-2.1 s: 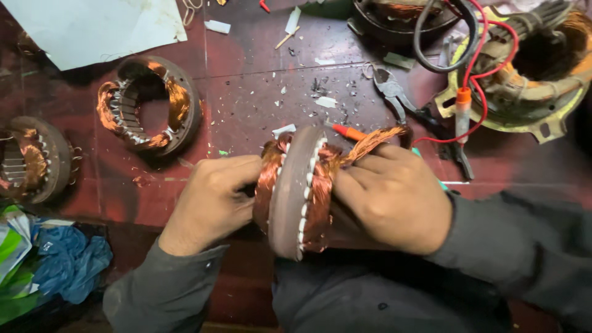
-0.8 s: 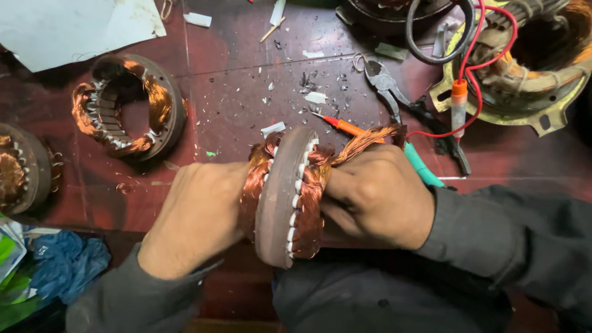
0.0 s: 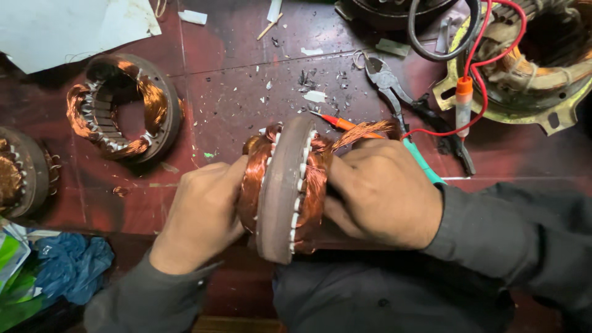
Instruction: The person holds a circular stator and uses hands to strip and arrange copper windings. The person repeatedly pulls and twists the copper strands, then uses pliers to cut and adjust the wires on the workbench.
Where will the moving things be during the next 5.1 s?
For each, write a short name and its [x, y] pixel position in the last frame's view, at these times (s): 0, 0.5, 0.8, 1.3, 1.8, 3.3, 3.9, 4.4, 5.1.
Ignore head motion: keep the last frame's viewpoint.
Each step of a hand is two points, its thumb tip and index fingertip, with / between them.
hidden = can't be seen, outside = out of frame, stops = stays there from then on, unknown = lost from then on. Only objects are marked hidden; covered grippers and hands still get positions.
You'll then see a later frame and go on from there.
copper-wound stator ring: [285, 189] [282, 195] [284, 196] [290, 195] [291, 189] [288, 195] [286, 178] [273, 166] [279, 167]
loose copper wire coil: [364, 133] [364, 133] [365, 136] [366, 127] [369, 123] [368, 132] [391, 174] [413, 211] [385, 233]
left hand: [256, 192]/[262, 149] [275, 195]/[276, 174] [277, 195]/[276, 174] [265, 201]/[263, 168] [249, 198]/[258, 169] [245, 195]/[243, 169] [300, 214]/[250, 138] [257, 162]/[224, 109] [273, 161]/[242, 107]
right hand: [323, 201]/[323, 164] [315, 204]/[315, 174] [323, 202]/[321, 178] [342, 203]/[338, 185] [344, 201]/[342, 177] [351, 201]/[333, 172] [351, 171]/[353, 135] [469, 277]/[490, 238] [402, 299]/[410, 284]

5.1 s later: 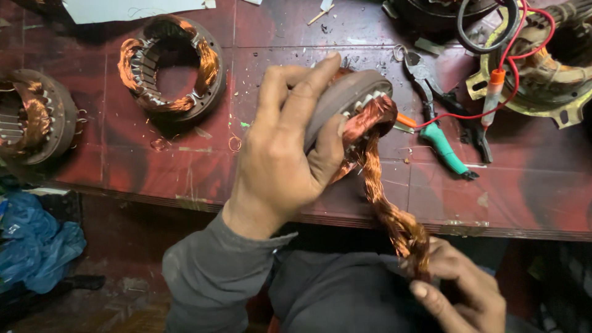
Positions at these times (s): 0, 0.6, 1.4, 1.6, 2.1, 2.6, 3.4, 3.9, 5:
copper-wound stator ring: [350, 120] [359, 122] [367, 113] [372, 115] [374, 110] [377, 110] [388, 102] [393, 103] [398, 97]
loose copper wire coil: [398, 222] [418, 205] [424, 203] [422, 213] [437, 217] [437, 221] [409, 179] [400, 182] [426, 196]
left hand: [342, 117]/[333, 62] [365, 129]/[348, 72] [372, 119]/[359, 63] [376, 120]/[364, 62] [373, 118]/[367, 62] [389, 117]/[377, 58] [405, 114]/[388, 55] [413, 112]/[398, 49] [417, 113]/[406, 48]
right hand: [413, 283]/[421, 268] [416, 146]/[420, 124] [455, 270]/[468, 228] [456, 277]/[456, 247] [499, 265]/[479, 285] [532, 285]/[541, 246] [420, 151]/[452, 170] [418, 163]/[448, 147] [466, 192]/[477, 209]

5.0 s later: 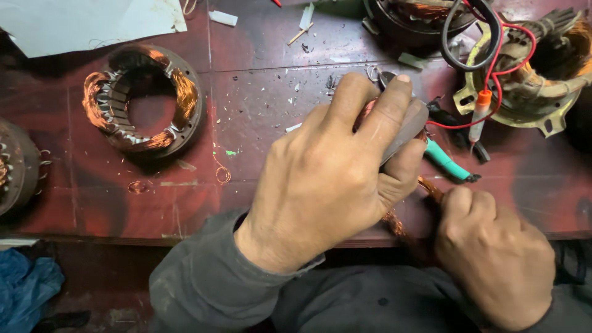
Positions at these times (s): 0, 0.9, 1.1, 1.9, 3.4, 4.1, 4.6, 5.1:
copper-wound stator ring: [400, 130] [397, 133] [390, 135] [382, 136] [382, 134] [384, 139] [382, 146] [367, 151]
loose copper wire coil: [421, 208] [425, 228] [433, 229] [467, 230] [479, 217] [488, 214] [483, 226] [479, 221]
left hand: [419, 143]/[405, 82] [411, 142]/[400, 82] [405, 143]/[393, 83] [400, 141]/[376, 88] [395, 148]/[376, 95] [389, 146]/[385, 89] [391, 152]/[390, 99] [388, 160]/[384, 96]
right hand: [458, 202]/[470, 218] [463, 253]/[472, 245] [466, 252]/[486, 242] [364, 216]/[375, 184] [377, 205]/[385, 188] [381, 210]/[377, 185] [371, 210]/[369, 183] [367, 198]/[375, 170]

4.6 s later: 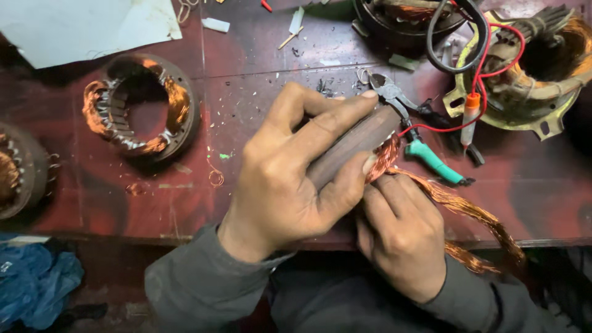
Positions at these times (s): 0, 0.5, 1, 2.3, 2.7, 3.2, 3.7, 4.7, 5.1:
copper-wound stator ring: [355, 148] [351, 150] [343, 159] [327, 162] [332, 160] [331, 163] [336, 161] stops
loose copper wire coil: [476, 227] [472, 221] [470, 219] [462, 212] [463, 207] [463, 206] [469, 196] [471, 199] [472, 191]
left hand: [366, 153]/[361, 99] [364, 161]/[355, 96] [369, 210]/[302, 120] [344, 220]/[307, 137] [347, 219]/[313, 142] [340, 219]/[316, 142] [356, 215]/[322, 154] stops
right hand: [363, 208]/[359, 181] [360, 196]/[365, 168] [350, 199]/[363, 175] [358, 191]/[363, 171] [359, 197]/[360, 175] [364, 201]/[364, 177] [346, 190]/[356, 164] [351, 196]/[357, 168] [348, 197]/[360, 169]

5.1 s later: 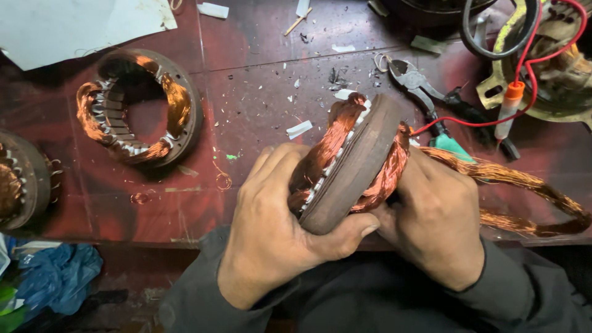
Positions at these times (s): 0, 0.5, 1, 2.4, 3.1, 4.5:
copper-wound stator ring: [350, 163] [344, 164] [346, 160] [347, 159] [375, 156] [347, 154]
loose copper wire coil: [511, 192] [516, 197] [504, 184] [511, 204] [536, 213] [511, 191]
left hand: [372, 222]/[331, 156] [371, 224]/[329, 158] [370, 222]/[326, 153] [365, 220]/[327, 144] [395, 234]/[327, 128] [352, 236]/[313, 112]
right hand: [363, 195]/[377, 165] [360, 191]/[375, 147] [410, 202]/[423, 187] [379, 187]/[388, 175] [444, 216]/[455, 192] [392, 194]/[381, 167]

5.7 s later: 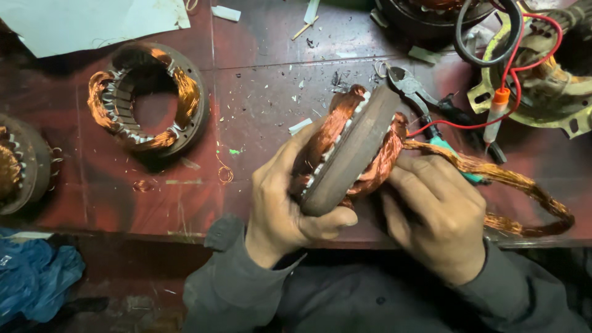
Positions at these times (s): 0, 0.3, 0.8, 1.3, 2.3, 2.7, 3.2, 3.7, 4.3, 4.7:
copper-wound stator ring: [352, 151] [354, 154] [350, 147] [349, 150] [357, 151] [357, 149] [358, 149] [358, 150] [364, 164] [363, 164]
loose copper wire coil: [504, 190] [506, 188] [509, 191] [513, 189] [532, 193] [471, 179] [475, 186] [515, 186] [523, 185] [521, 180]
orange-capped test probe with red lead: [497, 112] [497, 112] [497, 112] [497, 112] [497, 112] [515, 104] outside outside stops
left hand: [359, 218]/[317, 120] [364, 222]/[321, 117] [298, 153]/[309, 107] [362, 130]/[368, 81] [352, 123]/[371, 67] [356, 119]/[369, 69] [357, 122]/[369, 73] [355, 124]/[364, 71] [339, 202]/[362, 108] [352, 193]/[366, 122]
right hand: [386, 187]/[387, 168] [393, 199]/[379, 168] [391, 195]/[380, 166] [391, 196]/[383, 168] [418, 200]/[413, 164] [524, 119]/[549, 113] [546, 98]/[572, 89] [456, 209]/[477, 189] [382, 187]/[393, 159] [372, 189]/[386, 157]

